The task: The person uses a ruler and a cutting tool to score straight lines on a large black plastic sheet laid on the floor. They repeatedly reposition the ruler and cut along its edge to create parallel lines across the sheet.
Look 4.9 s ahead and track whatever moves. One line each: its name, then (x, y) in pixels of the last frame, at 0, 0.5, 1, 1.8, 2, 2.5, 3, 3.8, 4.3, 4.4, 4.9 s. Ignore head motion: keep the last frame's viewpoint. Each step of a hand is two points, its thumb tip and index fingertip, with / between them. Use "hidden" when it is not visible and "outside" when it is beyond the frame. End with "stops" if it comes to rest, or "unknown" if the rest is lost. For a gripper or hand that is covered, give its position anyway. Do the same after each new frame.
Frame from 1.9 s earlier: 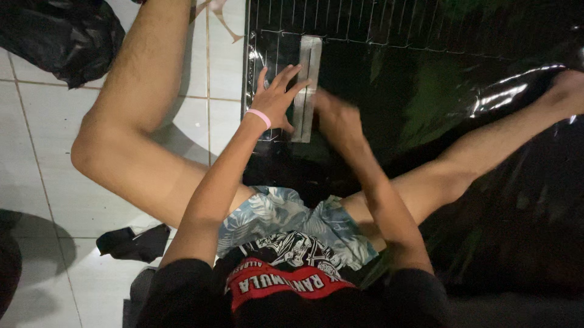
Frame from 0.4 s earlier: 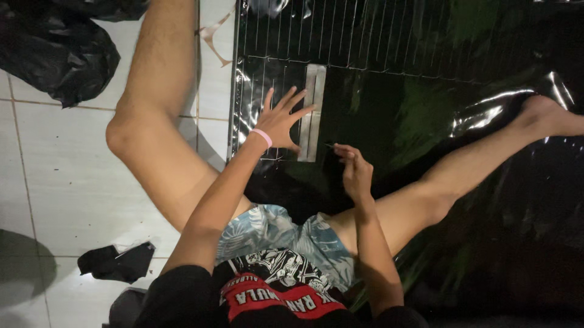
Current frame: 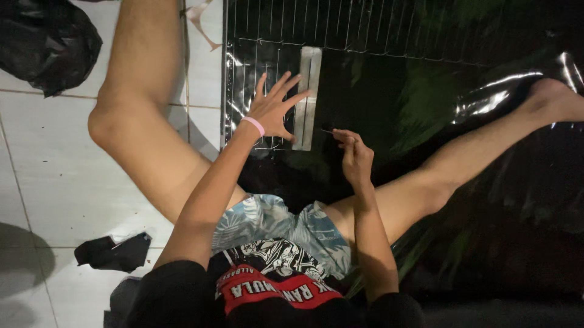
slotted silver ruler: (307, 98) (306, 100) (307, 100) (305, 99) (306, 99) (307, 100) (311, 101) (321, 100) stops
thin scoring tool: (330, 133) (332, 129) (332, 122) (311, 158) (300, 155) (322, 74) (326, 132) (342, 128) (342, 127) stops
left hand: (291, 147)/(310, 94) (291, 147)/(310, 95) (293, 148)/(310, 94) (292, 147)/(309, 93) (294, 146)/(310, 92) (292, 144)/(299, 82) (298, 148)/(315, 91) (308, 148)/(322, 90) stops
right hand: (350, 134)/(339, 130) (350, 131)/(340, 127) (348, 124)/(339, 120) (319, 160)/(311, 150) (313, 163)/(301, 154) (329, 90)/(322, 77) (335, 142)/(329, 133) (360, 132)/(351, 127) (359, 131)/(350, 126) (358, 131)/(350, 126) (360, 127)/(351, 121)

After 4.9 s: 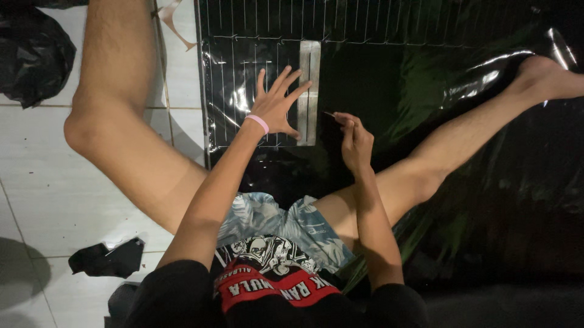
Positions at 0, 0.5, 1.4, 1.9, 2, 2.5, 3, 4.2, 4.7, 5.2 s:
slotted silver ruler: (308, 93) (309, 95) (310, 87) (311, 93) (314, 92) (326, 91) stops
thin scoring tool: (332, 115) (329, 53) (330, 124) (310, 148) (320, 139) (347, 114) (348, 115) (352, 60) (335, 111) (343, 135)
left hand: (298, 144)/(311, 84) (297, 141)/(311, 87) (300, 135)/(314, 77) (300, 139)/(304, 76) (302, 140)/(314, 81) (313, 138)/(331, 84) (315, 139)/(331, 81) (313, 138)/(328, 74) stops
right hand: (349, 118)/(340, 113) (336, 65)/(332, 55) (345, 128)/(335, 122) (325, 150)/(313, 145) (332, 151)/(320, 141) (368, 120)/(358, 115) (369, 120)/(359, 114) (364, 68)/(358, 60) (340, 124)/(336, 115) (353, 139)/(344, 132)

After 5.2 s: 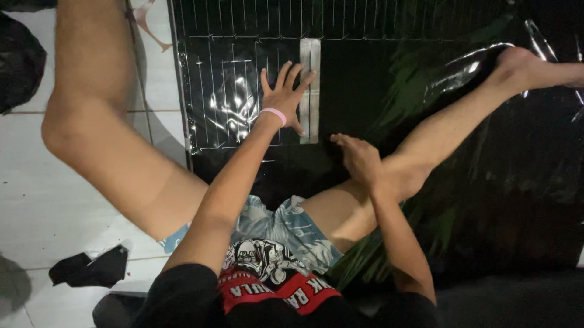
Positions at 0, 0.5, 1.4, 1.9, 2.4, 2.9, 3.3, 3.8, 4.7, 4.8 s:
slotted silver ruler: (310, 91) (303, 93) (331, 94) (312, 80) (311, 78) (312, 80) (312, 82) (315, 86) (315, 75) (316, 76)
thin scoring tool: (331, 137) hidden hidden (364, 120) (363, 119) (363, 119) (364, 121) (344, 43) (316, 130) (326, 130)
left hand: (301, 138)/(314, 73) (295, 140)/(295, 73) (307, 89)/(295, 51) (303, 119)/(304, 60) (302, 118)/(304, 59) (303, 119)/(304, 60) (301, 122)/(303, 63) (303, 127)/(319, 60) (305, 119)/(316, 51) (308, 118)/(314, 50)
right hand: (341, 141)/(332, 134) (314, 137)/(303, 129) (339, 115)/(352, 93) (314, 130)/(323, 93) (312, 133)/(322, 96) (313, 136)/(323, 98) (314, 136)/(323, 100) (356, 50)/(349, 45) (328, 142)/(319, 133) (338, 137)/(330, 130)

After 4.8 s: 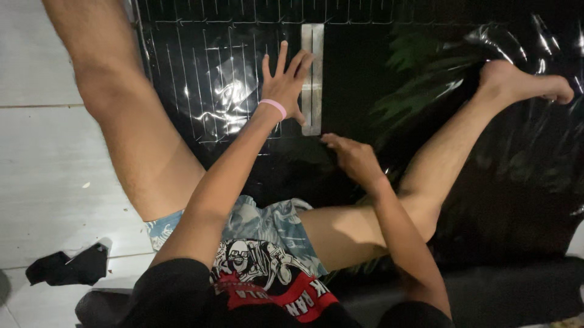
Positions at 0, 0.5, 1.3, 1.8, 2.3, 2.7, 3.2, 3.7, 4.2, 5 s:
slotted silver ruler: (312, 80) (314, 81) (333, 82) (336, 80) (337, 78) (336, 76) (338, 74) (339, 76) (342, 81) (382, 76)
thin scoring tool: (323, 138) (333, 126) (351, 105) (353, 104) (353, 101) (359, 51) (343, 117) (353, 131) hidden hidden
left hand: (304, 124)/(311, 53) (304, 127)/(303, 58) (319, 128)/(332, 65) (319, 127)/(332, 63) (320, 127)/(333, 63) (318, 125)/(331, 63) (322, 127)/(334, 64) (322, 127)/(332, 63) (322, 127)/(320, 63) (331, 116)/(320, 78)
right hand: (335, 145)/(327, 138) (327, 78)/(320, 68) (367, 110)/(361, 105) (373, 108)/(364, 103) (369, 106)/(362, 100) (367, 60)/(362, 52) (351, 130)/(341, 117) (362, 138)/(355, 129) (346, 104)/(337, 90) outside

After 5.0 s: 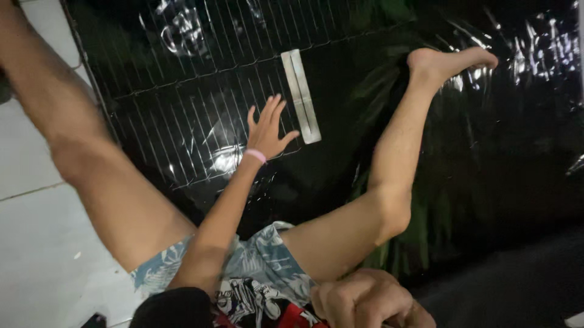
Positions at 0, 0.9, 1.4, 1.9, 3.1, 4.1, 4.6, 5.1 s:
slotted silver ruler: (301, 97) (301, 97) (301, 97) (283, 126) (176, 147) (169, 127) (164, 120) (152, 109)
thin scoring tool: hidden outside outside hidden hidden outside outside (139, 225)
left hand: (299, 133)/(283, 101) (274, 148)/(264, 127) (273, 146)/(263, 128) (272, 150)/(262, 127) (218, 136)/(206, 118) (215, 154)/(202, 111) (215, 157)/(200, 115) (220, 155)/(206, 116)
right hand: (426, 323)/outside outside outside (429, 131)/(434, 125) (393, 254)/(386, 230) outside outside outside

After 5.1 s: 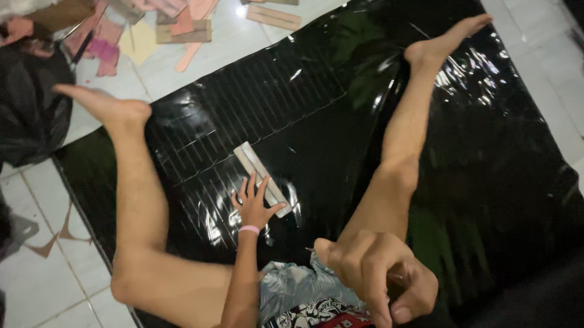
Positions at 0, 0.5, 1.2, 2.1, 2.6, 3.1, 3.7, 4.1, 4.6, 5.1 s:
thin scoring tool: (312, 250) (384, 298) (390, 306) (335, 205) (324, 186) (321, 183) (320, 181) (321, 181) (297, 150) (254, 140)
left hand: (286, 206)/(268, 178) (286, 206)/(268, 176) (287, 206)/(269, 176) (287, 203)/(273, 173) (268, 210)/(247, 174) (271, 212)/(251, 168) (270, 211)/(251, 166) (273, 208)/(251, 166) (270, 207)/(254, 171) (269, 209)/(255, 157)
right hand: (402, 314)/(387, 316) (401, 321)/(375, 325) (406, 327)/outside (311, 201)/(299, 189) (288, 215)/(286, 184) (283, 215)/(280, 185) (283, 214)/(279, 183) (284, 213)/(280, 182) (296, 152)/(296, 149) (262, 140)/(257, 137)

